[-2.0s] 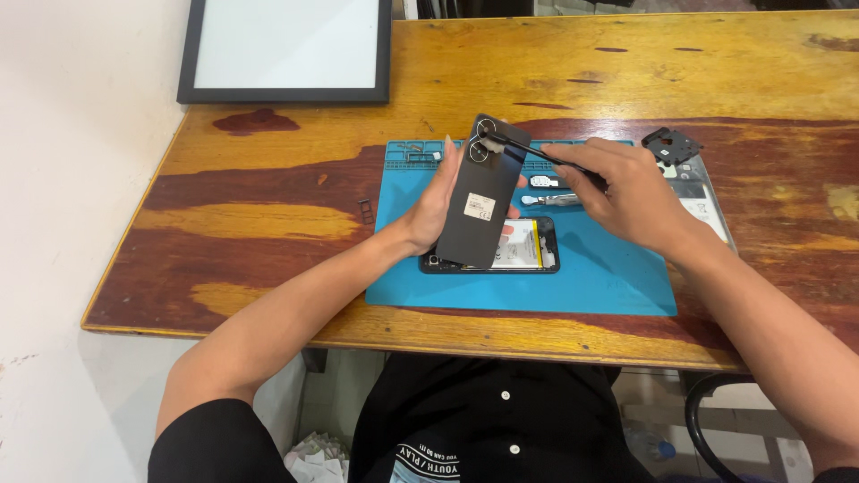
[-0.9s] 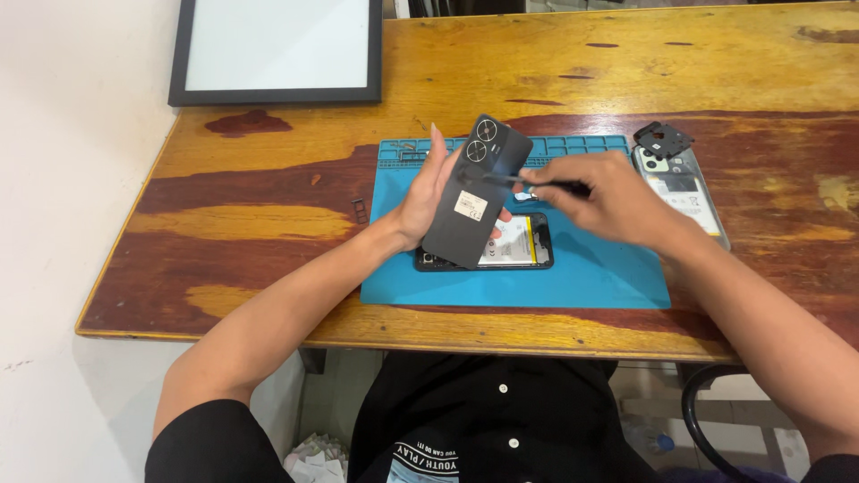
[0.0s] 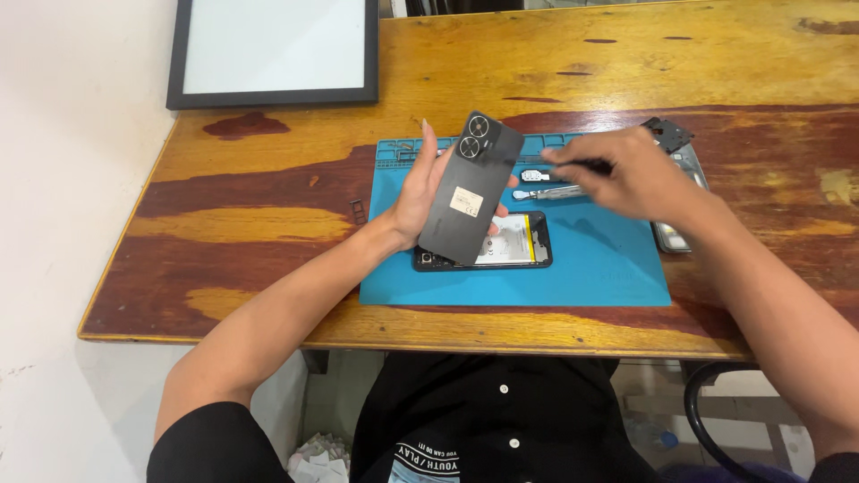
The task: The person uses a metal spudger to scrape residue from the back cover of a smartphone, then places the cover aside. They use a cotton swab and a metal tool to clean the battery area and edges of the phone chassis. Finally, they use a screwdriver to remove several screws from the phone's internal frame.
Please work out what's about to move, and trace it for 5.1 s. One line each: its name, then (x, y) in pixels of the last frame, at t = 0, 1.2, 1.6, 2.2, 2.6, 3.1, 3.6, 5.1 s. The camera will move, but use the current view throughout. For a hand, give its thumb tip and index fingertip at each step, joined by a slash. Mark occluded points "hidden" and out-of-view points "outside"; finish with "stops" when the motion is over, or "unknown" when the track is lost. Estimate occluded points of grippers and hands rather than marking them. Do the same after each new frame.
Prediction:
dark gray phone back cover: (471, 189) (477, 186) (471, 178) (468, 178) (465, 178) (469, 183) (459, 174) (481, 199)
small black cleaning brush: (548, 158) (538, 203) (533, 180) (505, 223) (498, 225) (527, 179) (527, 169) (554, 173)
left hand: (423, 124)/(506, 140) (465, 129)/(511, 140) (449, 124)/(504, 137) (443, 123)/(502, 138) (439, 122)/(499, 147) (447, 123)/(500, 142) (442, 120)/(490, 144) (491, 170)/(496, 183)
right hand: (557, 173)/(546, 158) (540, 210)/(553, 225) (534, 187)/(542, 188) (516, 228)/(536, 231) (504, 233)/(537, 229) (537, 185)/(569, 192) (526, 183)/(559, 184) (559, 183)/(596, 179)

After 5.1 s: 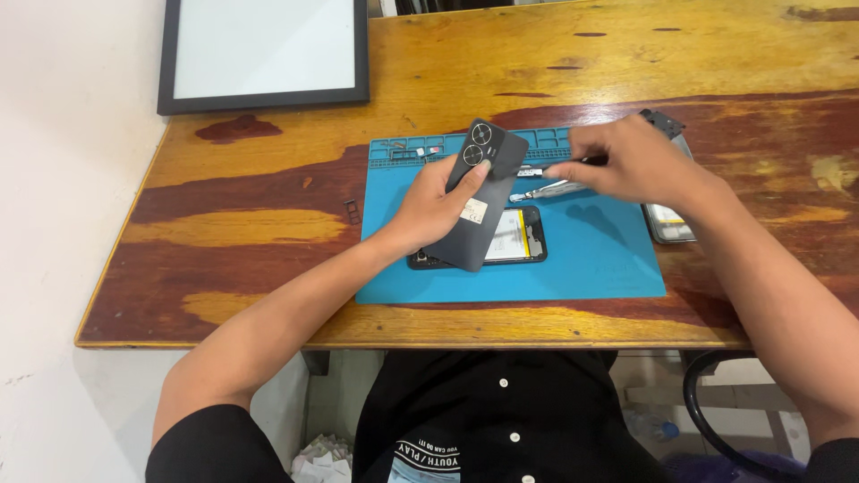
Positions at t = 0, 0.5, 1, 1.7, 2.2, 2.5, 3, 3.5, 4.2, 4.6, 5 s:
dark gray phone back cover: (476, 196) (442, 231) (445, 232) (440, 224) (439, 223) (442, 222) (443, 221) (439, 221) (439, 223) (437, 225) (471, 181)
small black cleaning brush: (548, 168) (548, 181) (546, 207) (527, 202) (534, 189) (511, 209) (520, 193) (537, 174) (509, 196) (524, 186) (527, 156)
left hand: (485, 167)/(490, 179) (473, 208)/(464, 206) (476, 218)/(460, 208) (467, 206)/(460, 196) (464, 200)/(456, 198) (468, 192)/(459, 197) (465, 190)/(448, 201) (460, 190)/(442, 204) (465, 184)/(451, 200) (466, 189)/(441, 206) (482, 180)/(490, 123)
right hand: (553, 177)/(590, 172) (556, 195)/(588, 186) (558, 217)/(576, 212) (534, 207)/(552, 192) (541, 195)/(561, 190) (522, 215)/(533, 205) (532, 199)/(556, 184) (545, 179)/(570, 169) (515, 204)/(534, 189) (534, 195)/(558, 183) (537, 163)/(557, 158)

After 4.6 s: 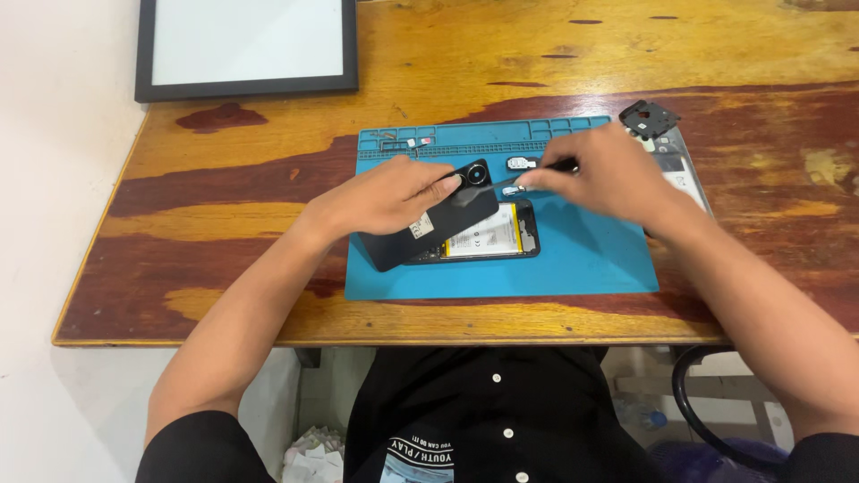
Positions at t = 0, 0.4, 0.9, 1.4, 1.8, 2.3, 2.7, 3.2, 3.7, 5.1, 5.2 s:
dark gray phone back cover: (428, 219) (463, 174) (470, 165) (481, 175) (489, 174) (496, 174) (490, 173) (481, 175) stops
small black cleaning brush: (517, 178) (520, 149) (510, 163) (524, 148) (537, 136) (560, 126) (577, 94) (554, 120) (540, 126) (510, 167) (504, 180)
left hand: (458, 182)/(433, 199) (474, 173)/(482, 114) (480, 176)/(489, 128) (488, 186)/(499, 137) (495, 187)/(510, 135) (496, 190)/(516, 146) (496, 183)/(514, 143) (486, 164)/(501, 130) (483, 160)/(494, 119) (454, 166)/(490, 124) (448, 154)/(487, 122)
right hand: (527, 188)/(551, 176) (530, 155)/(551, 150) (523, 171)/(547, 166) (536, 154)/(556, 171) (541, 142)/(560, 162) (553, 125)/(576, 152) (585, 96)/(599, 136) (556, 123)/(587, 156) (546, 132)/(575, 160) (514, 174)/(538, 188) (515, 187)/(521, 193)

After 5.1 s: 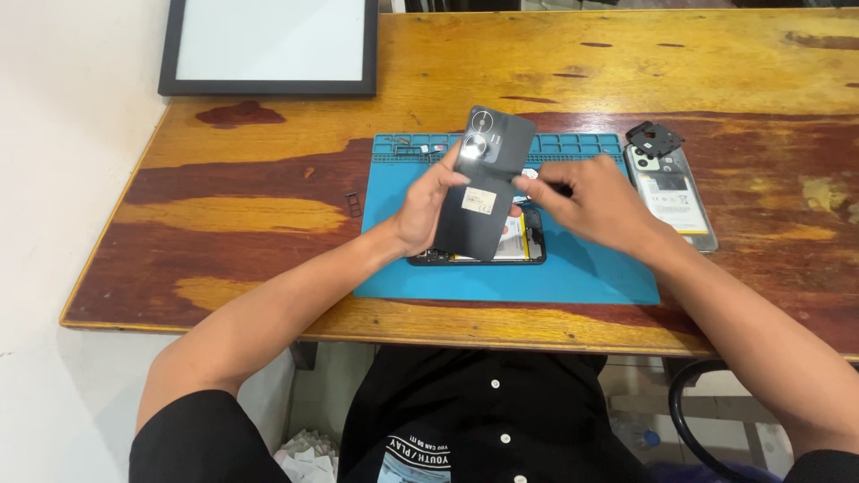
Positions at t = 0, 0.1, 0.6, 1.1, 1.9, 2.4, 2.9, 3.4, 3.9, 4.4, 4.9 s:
small black cleaning brush: (517, 178) (510, 190) (530, 169) (516, 208) (512, 219) (519, 206) (543, 176) (541, 181) (529, 186) (521, 190) (507, 185)
left hand: (462, 174)/(499, 135) (457, 162)/(497, 133) (460, 154)/(501, 136) (471, 152)/(511, 134) (472, 157)/(506, 136) (472, 147)/(514, 140) (463, 142)/(518, 159) (463, 140)/(519, 157) (460, 131)/(518, 151) (434, 121)/(509, 148) (416, 120)/(502, 148)
right hand: (520, 185)/(542, 200) (521, 198)/(526, 204) (532, 179)/(562, 191) (523, 216)/(537, 215) (520, 229)/(530, 223) (524, 216)/(538, 215) (547, 183)/(574, 195) (546, 190)/(583, 207) (533, 197)/(575, 213) (525, 197)/(563, 210) (510, 190)/(537, 202)

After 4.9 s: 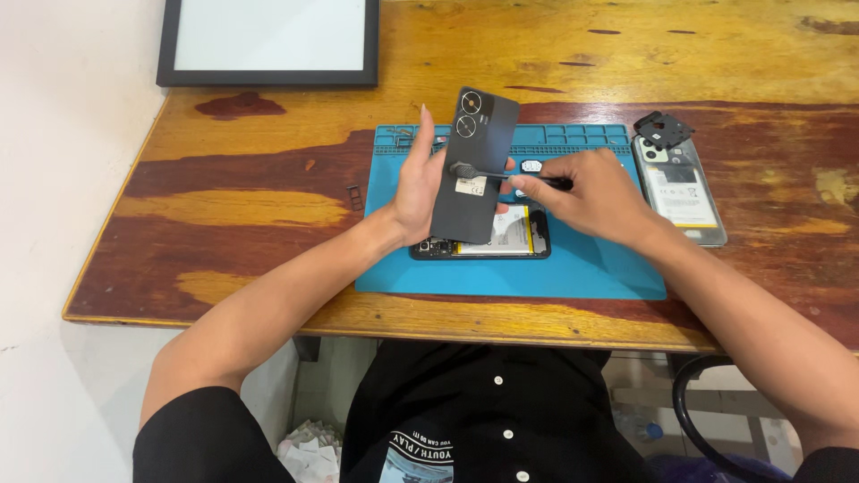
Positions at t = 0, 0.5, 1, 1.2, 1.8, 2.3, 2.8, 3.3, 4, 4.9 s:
dark gray phone back cover: (475, 166) (476, 168) (475, 168) (477, 166) (477, 167) (479, 168) (477, 167) (478, 168) (479, 169) (452, 194)
small black cleaning brush: (511, 177) (511, 189) (505, 206) (522, 164) (521, 193) (515, 209) (538, 212) (534, 158) (510, 193) (550, 164)
left hand: (419, 111)/(507, 140) (423, 113)/(506, 136) (425, 112)/(508, 137) (422, 111)/(508, 140) (426, 109)/(511, 137) (430, 110)/(515, 139) (428, 114)/(512, 140) (451, 131)/(508, 144) (452, 129)/(510, 138) (472, 160)/(469, 153)
right hand: (515, 182)/(541, 195) (517, 200)/(548, 216) (512, 217)/(551, 223) (529, 171)/(568, 189) (531, 202)/(577, 212) (523, 220)/(558, 221) (542, 222)/(592, 223) (538, 167)/(582, 187) (515, 204)/(542, 215) (562, 164)/(578, 163)

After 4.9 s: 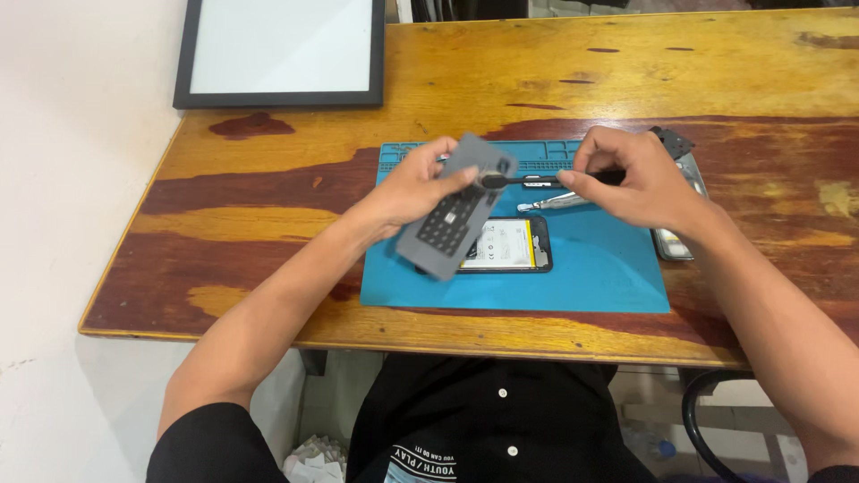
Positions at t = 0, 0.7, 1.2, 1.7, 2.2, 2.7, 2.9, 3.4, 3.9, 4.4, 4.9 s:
dark gray phone back cover: (456, 208) (453, 246) stops
small black cleaning brush: (553, 178) (536, 233) (538, 236) (535, 236) (536, 247) (540, 237) (542, 239) (544, 238) (551, 227) (563, 222) (562, 216)
left hand: (475, 175)/(473, 168) (482, 241)/(488, 211) stops
right hand: (565, 178)/(581, 177) (551, 203)/(577, 215) (554, 210)/(571, 217) (549, 209)/(561, 216) (544, 220)/(564, 228) (550, 206)/(578, 222) (546, 208)/(570, 224) (545, 210)/(568, 226) (556, 200)/(584, 219) (568, 194)/(596, 211) (566, 190)/(592, 208)

